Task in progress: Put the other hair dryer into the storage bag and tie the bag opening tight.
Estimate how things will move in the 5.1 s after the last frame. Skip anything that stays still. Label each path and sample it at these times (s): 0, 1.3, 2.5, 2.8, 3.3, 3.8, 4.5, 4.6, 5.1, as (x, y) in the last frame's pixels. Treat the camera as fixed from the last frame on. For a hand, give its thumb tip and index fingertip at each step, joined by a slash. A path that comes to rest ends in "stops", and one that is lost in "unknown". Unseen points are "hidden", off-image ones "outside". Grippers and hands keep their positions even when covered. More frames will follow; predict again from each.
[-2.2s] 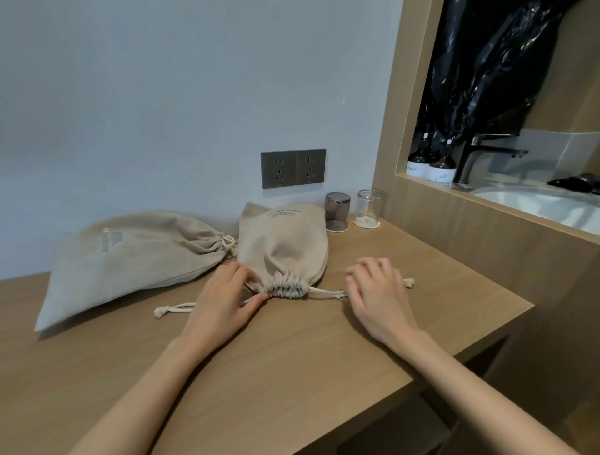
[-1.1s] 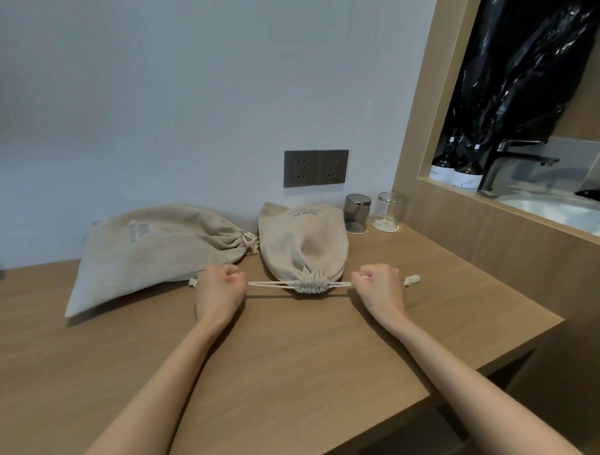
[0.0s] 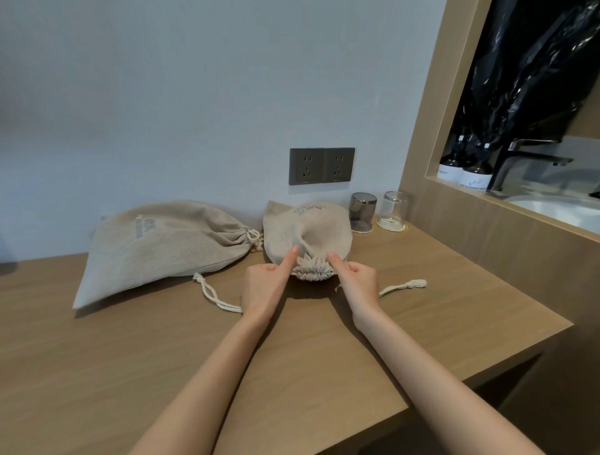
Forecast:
left hand: (298, 247)/(275, 281) (291, 295)/(288, 300) (286, 269)/(295, 277) (289, 271)/(287, 285) (286, 269)/(280, 282) (304, 304)/(302, 314) (313, 274)/(330, 275) (321, 275)/(337, 273) (331, 290)/(341, 284)
right hand: (328, 255)/(350, 280) (332, 294)/(331, 299) (288, 297)/(287, 302) (284, 292)/(297, 310) (299, 279)/(293, 298) (311, 292)/(309, 290) (335, 287)/(329, 289) (332, 287)/(328, 290) (336, 286)/(333, 287)

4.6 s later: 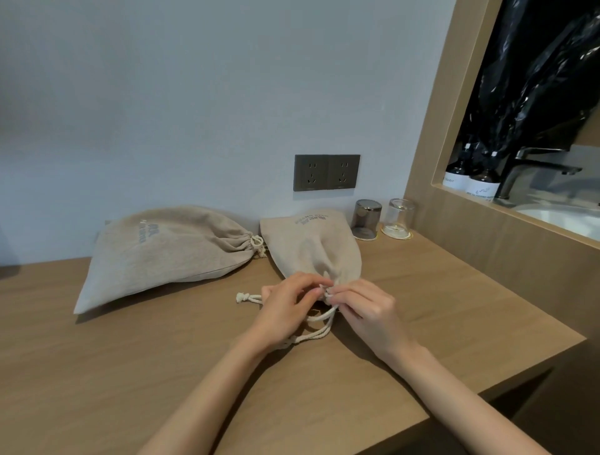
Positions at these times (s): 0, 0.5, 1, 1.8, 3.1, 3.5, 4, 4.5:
left hand: (326, 284)/(341, 281) (336, 299)/(346, 293) (303, 285)/(309, 283) (310, 280)/(311, 287) (299, 265)/(301, 270) (323, 282)/(326, 272) (322, 283)/(320, 282) (304, 266)/(307, 272)
right hand: (337, 295)/(332, 298) (340, 295)/(337, 296) (339, 299)/(332, 298) (334, 305)/(330, 308) (318, 286)/(323, 277) (321, 284)/(324, 281) (329, 287)/(331, 280) (323, 286)/(328, 280)

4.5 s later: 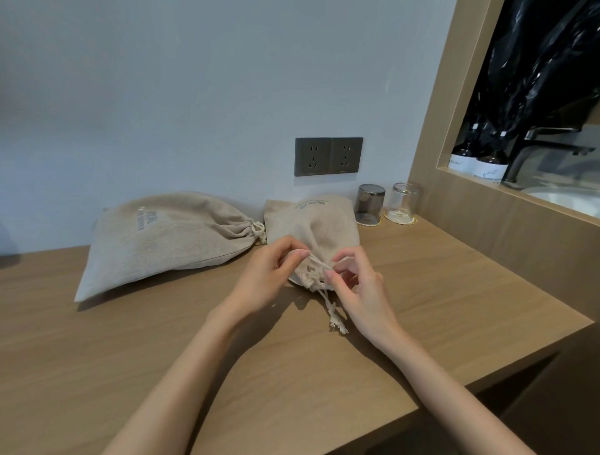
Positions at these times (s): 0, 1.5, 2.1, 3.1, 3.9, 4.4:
left hand: (306, 251)/(309, 258) (323, 273)/(325, 281) (340, 265)/(353, 264) (335, 276)/(338, 273) (307, 262)/(311, 274) (308, 274)/(283, 288)
right hand: (326, 272)/(331, 265) (336, 278)/(339, 269) (347, 273)/(351, 269) (339, 278)/(344, 271) (342, 257)/(342, 269) (338, 266)/(356, 292)

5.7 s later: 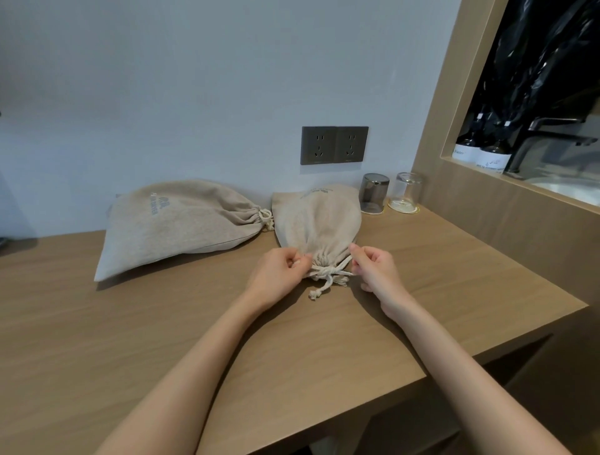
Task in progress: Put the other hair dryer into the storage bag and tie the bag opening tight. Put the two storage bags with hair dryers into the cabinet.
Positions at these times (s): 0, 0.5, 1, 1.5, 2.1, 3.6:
small beige drawstring bag: (318, 221) (320, 225) (317, 223) (320, 224) (328, 230) outside
left hand: (312, 255)/(297, 273) (284, 226)/(271, 215) (302, 205)/(288, 198) (310, 214)/(302, 202) (319, 223)/(312, 203) outside
right hand: (350, 244)/(360, 266) (359, 226)/(368, 220) (332, 206)/(347, 197) (328, 211)/(348, 202) (338, 217)/(366, 199) outside

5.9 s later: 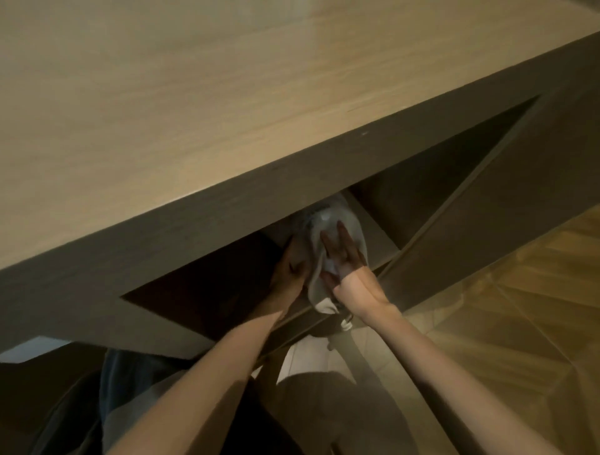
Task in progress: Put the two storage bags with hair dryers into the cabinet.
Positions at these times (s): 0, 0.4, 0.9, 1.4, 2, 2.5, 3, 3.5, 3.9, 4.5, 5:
small beige drawstring bag: (325, 240) (348, 224) (347, 218) (315, 248) stops
left hand: (309, 260)/(298, 236) (332, 240)/(315, 215) (318, 237)/(306, 212) (351, 273)/(358, 234) unknown
right hand: (319, 271)/(320, 240) (341, 242)/(341, 204) (342, 238)/(336, 211) (398, 281)/(390, 250) unknown

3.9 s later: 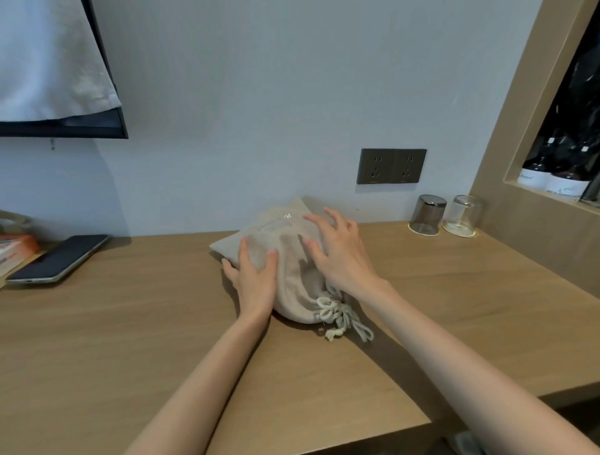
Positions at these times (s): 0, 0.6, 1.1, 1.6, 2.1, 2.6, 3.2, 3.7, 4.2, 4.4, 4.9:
large beige drawstring bag: (289, 261) (285, 267) (298, 268) (361, 269) (489, 373) outside outside outside (401, 438) (394, 428) (386, 416)
left hand: (275, 247)/(245, 235) (278, 246)/(254, 221) (291, 254)/(274, 216) (374, 276)/(345, 218) outside/(511, 354) outside outside/(461, 435) unknown
right hand: (307, 239)/(304, 216) (288, 241)/(294, 218) (304, 251)/(315, 218) (400, 279)/(417, 226) outside outside outside outside/(436, 430) (415, 443)/(425, 412) outside/(429, 445) outside/(418, 430)

